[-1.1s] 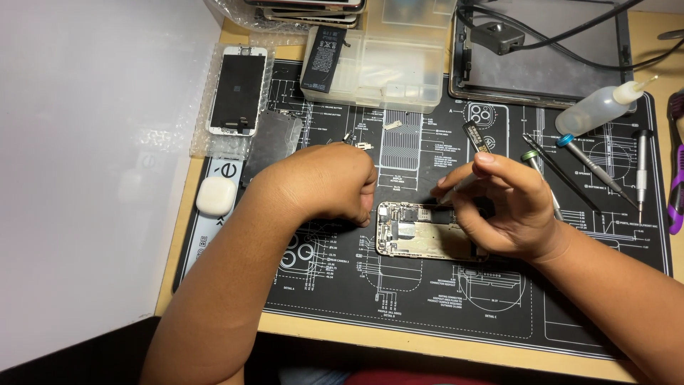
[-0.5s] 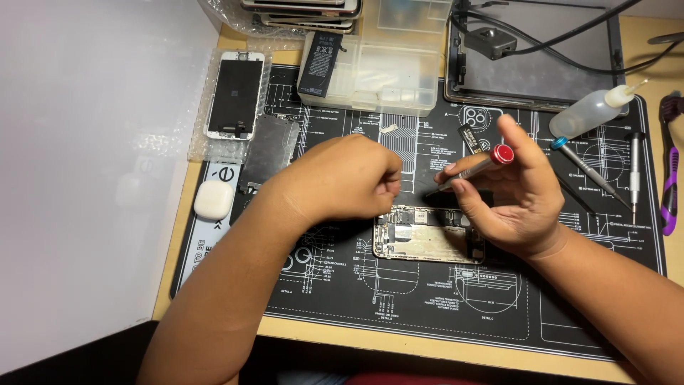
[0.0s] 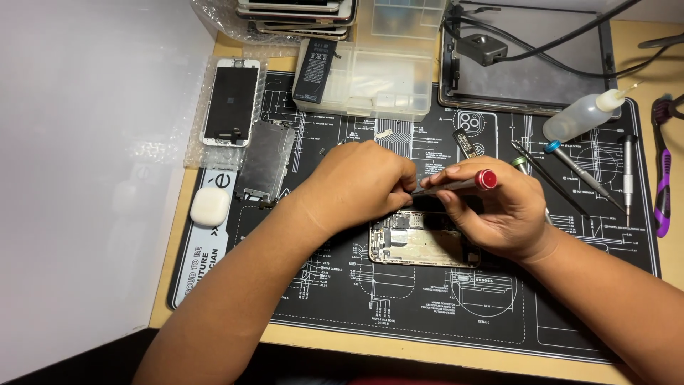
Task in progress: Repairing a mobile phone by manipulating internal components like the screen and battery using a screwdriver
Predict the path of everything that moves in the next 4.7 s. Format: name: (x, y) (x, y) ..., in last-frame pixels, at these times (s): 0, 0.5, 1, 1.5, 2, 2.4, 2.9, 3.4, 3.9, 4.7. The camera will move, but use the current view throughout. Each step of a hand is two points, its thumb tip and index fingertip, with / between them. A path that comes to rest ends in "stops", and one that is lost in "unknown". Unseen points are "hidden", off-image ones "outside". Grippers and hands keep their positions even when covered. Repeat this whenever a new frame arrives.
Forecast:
red-capped precision screwdriver: (456, 185) (484, 174) (482, 174) (479, 173) (462, 198) (460, 206) (453, 220) (426, 233) (400, 229) (393, 229)
left hand: (399, 196)/(399, 192) (415, 162)/(407, 159) (368, 110)/(373, 116) (377, 105)/(384, 93) (380, 102)/(384, 101) (377, 106)/(380, 106) (371, 107)/(375, 114) (374, 107)/(378, 110) (358, 114)/(376, 115) (359, 114)/(374, 116)
right hand: (435, 192)/(447, 174) (467, 179)/(481, 161) (463, 186)/(509, 137) (462, 187)/(521, 146) (454, 207)/(498, 180) (442, 211)/(483, 193) (453, 226)/(491, 220) (426, 244)/(449, 221) (403, 239)/(422, 221) (396, 235)/(414, 224)

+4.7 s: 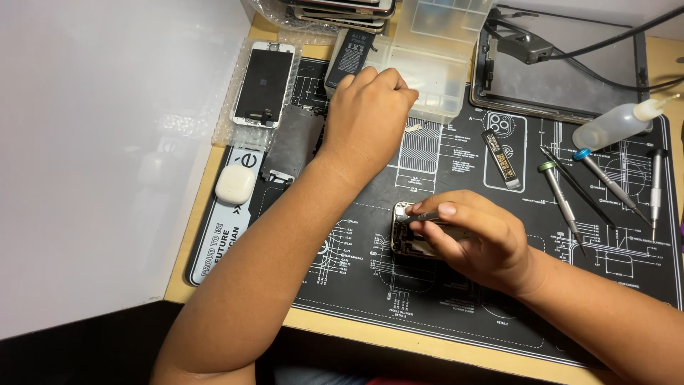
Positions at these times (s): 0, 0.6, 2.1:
left hand: (391, 106)/(405, 108) (401, 102)/(410, 106) (382, 210)/(371, 213)

